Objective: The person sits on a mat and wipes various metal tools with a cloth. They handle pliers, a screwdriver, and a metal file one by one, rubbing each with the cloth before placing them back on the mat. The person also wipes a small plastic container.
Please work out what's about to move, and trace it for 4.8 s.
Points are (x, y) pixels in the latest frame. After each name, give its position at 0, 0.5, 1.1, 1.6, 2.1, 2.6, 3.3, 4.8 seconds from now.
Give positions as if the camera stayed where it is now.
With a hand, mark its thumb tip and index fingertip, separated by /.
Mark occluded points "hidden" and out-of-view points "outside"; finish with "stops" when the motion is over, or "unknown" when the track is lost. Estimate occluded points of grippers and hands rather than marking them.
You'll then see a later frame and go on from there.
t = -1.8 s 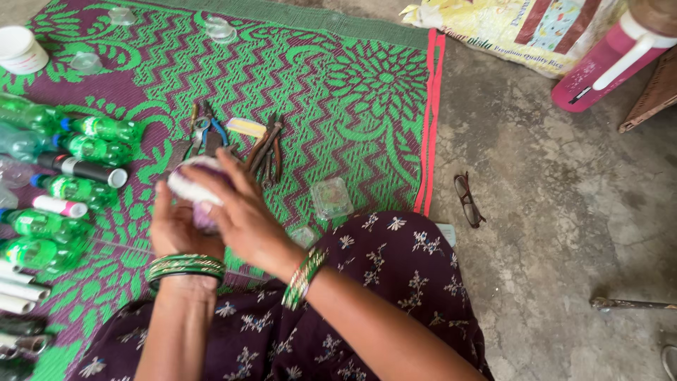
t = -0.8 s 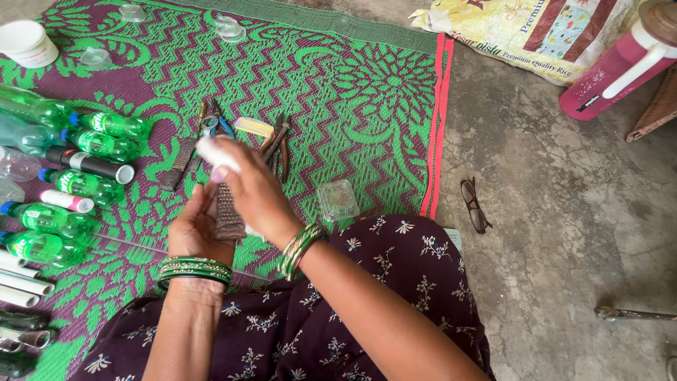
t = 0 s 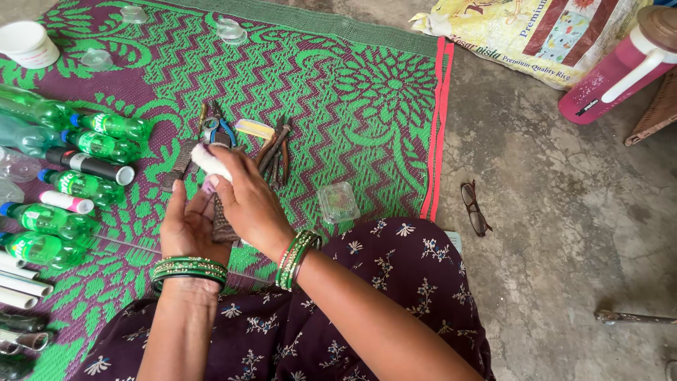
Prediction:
purple and white cloth: (212, 165) (195, 190) (248, 157) (194, 224) (191, 188) (233, 216) (235, 217) (250, 168)
short flat metal file: (222, 220) (218, 209) (214, 197) (196, 188) (206, 231) (197, 209) (197, 214) (207, 203)
left hand: (175, 182)/(220, 179) (158, 180)/(200, 172) (199, 191)/(207, 169) (188, 187)/(210, 177) (177, 179)/(212, 171) (172, 189)/(208, 170) (133, 188)/(219, 185) (129, 178)/(216, 164)
right hand: (215, 176)/(214, 143) (202, 208)/(187, 177) (253, 149)/(256, 134) (206, 235)/(186, 206) (206, 209)/(187, 171) (254, 224)/(226, 217) (250, 227)/(227, 218) (260, 177)/(247, 148)

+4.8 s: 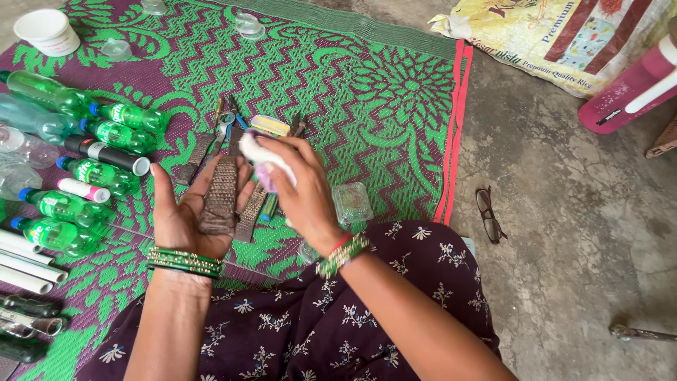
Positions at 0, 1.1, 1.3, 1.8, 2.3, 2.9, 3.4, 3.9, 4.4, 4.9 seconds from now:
purple and white cloth: (264, 162) (159, 205) (128, 189) (43, 249) (31, 251) outside outside outside outside outside
short flat metal file: (220, 195) (192, 238) (170, 239) (107, 267) (45, 294) outside outside outside outside outside
left hand: (145, 167)/(229, 156) (178, 205)/(185, 192) (155, 211)/(165, 192) (32, 250)/(74, 222) (18, 290)/(32, 265) outside outside outside outside outside
right hand: (274, 171)/(262, 141) (176, 222)/(148, 195) (143, 203)/(120, 176) (70, 270)/(28, 245) (22, 250)/(15, 226) outside outside outside outside outside

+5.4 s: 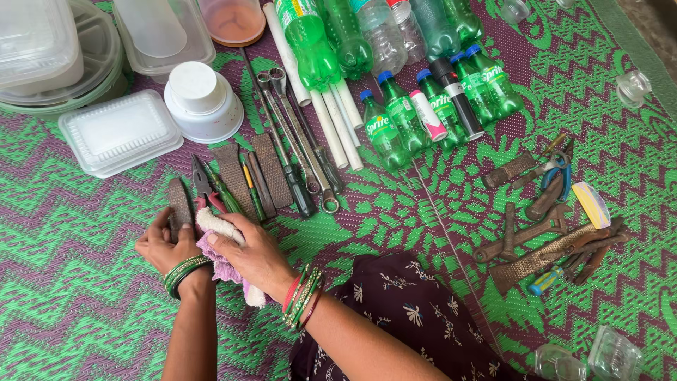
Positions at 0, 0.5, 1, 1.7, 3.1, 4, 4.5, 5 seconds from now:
purple and white cloth: (220, 243) (222, 240) (246, 235) (348, 217) (554, 282) outside outside outside
long screwdriver with blue and yellow handle: (551, 277) (551, 277) (551, 277) (551, 277) hidden outside outside outside
left hand: (188, 225)/(171, 211) (198, 218)/(172, 205) (224, 219)/(195, 191) (318, 190)/(297, 154) (480, 267)/(486, 251) (620, 311)/(647, 285) outside outside
right hand: (210, 239)/(216, 221) (215, 239)/(222, 216) (240, 238)/(246, 212) (346, 218)/(350, 193) (567, 272)/(555, 262) outside outside outside

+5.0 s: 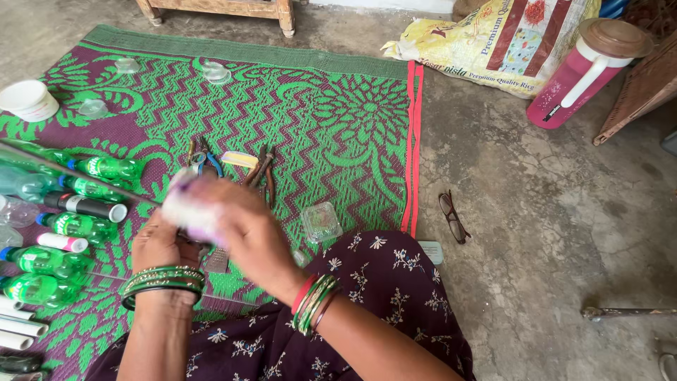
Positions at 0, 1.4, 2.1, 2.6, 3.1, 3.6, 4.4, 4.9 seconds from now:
purple and white cloth: (193, 210) (203, 221) (187, 208) (214, 235) (191, 211) (241, 210) (228, 214) (181, 235)
long screwdriver with blue and yellow handle: (116, 189) (149, 149) (145, 147) (123, 156) (136, 149) (122, 160) (143, 174) (134, 202)
left hand: (174, 203)/(186, 185) (176, 183)/(210, 183) (177, 188)/(192, 172) (152, 181)/(164, 172) (162, 180)/(186, 167) (152, 185)/(174, 169) (167, 199)/(187, 181) (154, 218)/(173, 203)
right hand: (223, 210)/(209, 188) (206, 242)/(205, 199) (208, 216)/(206, 205) (224, 252)/(210, 218) (195, 227)/(198, 189) (246, 216)/(247, 189) (234, 220)/(232, 196) (188, 247)/(193, 225)

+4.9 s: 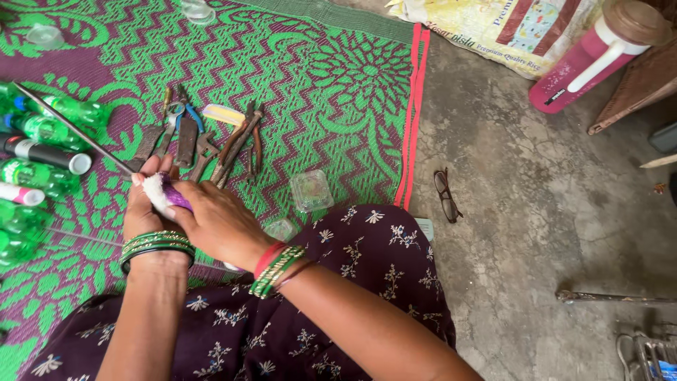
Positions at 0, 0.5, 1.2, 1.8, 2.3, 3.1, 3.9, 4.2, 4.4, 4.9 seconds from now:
purple and white cloth: (164, 195) (209, 179) (208, 228) (165, 213) (159, 186) (184, 198) (214, 170) (185, 210) (208, 190) (170, 157)
long screwdriver with blue and yellow handle: (108, 156) (101, 158) (66, 176) (83, 151) (97, 131) (107, 131) (162, 138) (107, 134) (103, 133) (198, 126)
left hand: (133, 174)/(154, 159) (120, 174)/(139, 153) (77, 179)/(110, 156) (104, 171)/(137, 147) (119, 157)/(157, 139) (131, 155)/(162, 139) (186, 162)/(196, 146) (149, 155)/(147, 144) (149, 150)/(141, 136) (172, 165)/(202, 181)
right hand: (172, 208)/(178, 184) (214, 194)/(212, 166) (213, 235)/(208, 213) (180, 230)/(158, 188) (166, 203)/(151, 160) (186, 215)/(181, 171) (205, 170)/(206, 164) (196, 226)/(181, 187) (197, 198)/(205, 182) (181, 167)/(177, 128)

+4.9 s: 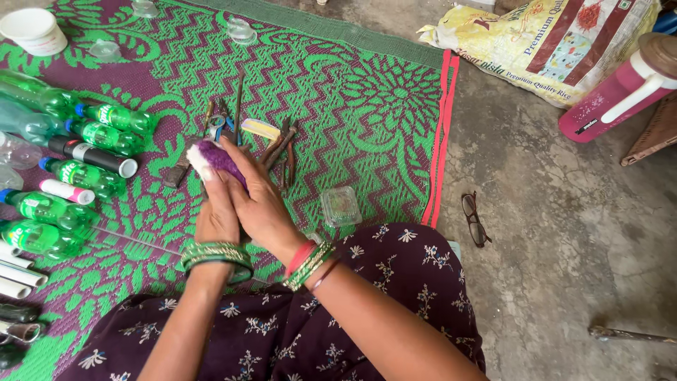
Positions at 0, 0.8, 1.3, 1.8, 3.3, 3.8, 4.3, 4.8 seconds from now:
purple and white cloth: (214, 161) (214, 167) (265, 132) (222, 147) (234, 158) (277, 142) (272, 153) (244, 162)
long screwdriver with blue and yellow handle: (237, 132) (231, 136) (235, 184) (255, 116) (226, 204) (236, 196) (242, 203) (238, 205)
left hand: (212, 168)/(234, 185) (239, 202)/(194, 165) (242, 192)/(221, 157) (237, 185)/(223, 159) (240, 192)/(241, 183) (246, 204)/(244, 181) (257, 201)/(250, 185) (249, 201)/(247, 188)
right hand: (223, 171)/(222, 134) (212, 175)/(211, 145) (270, 125)/(266, 118) (234, 147)/(227, 118) (239, 172)/(247, 137) (285, 128)/(290, 103) (287, 119)/(291, 108) (245, 157)/(257, 126)

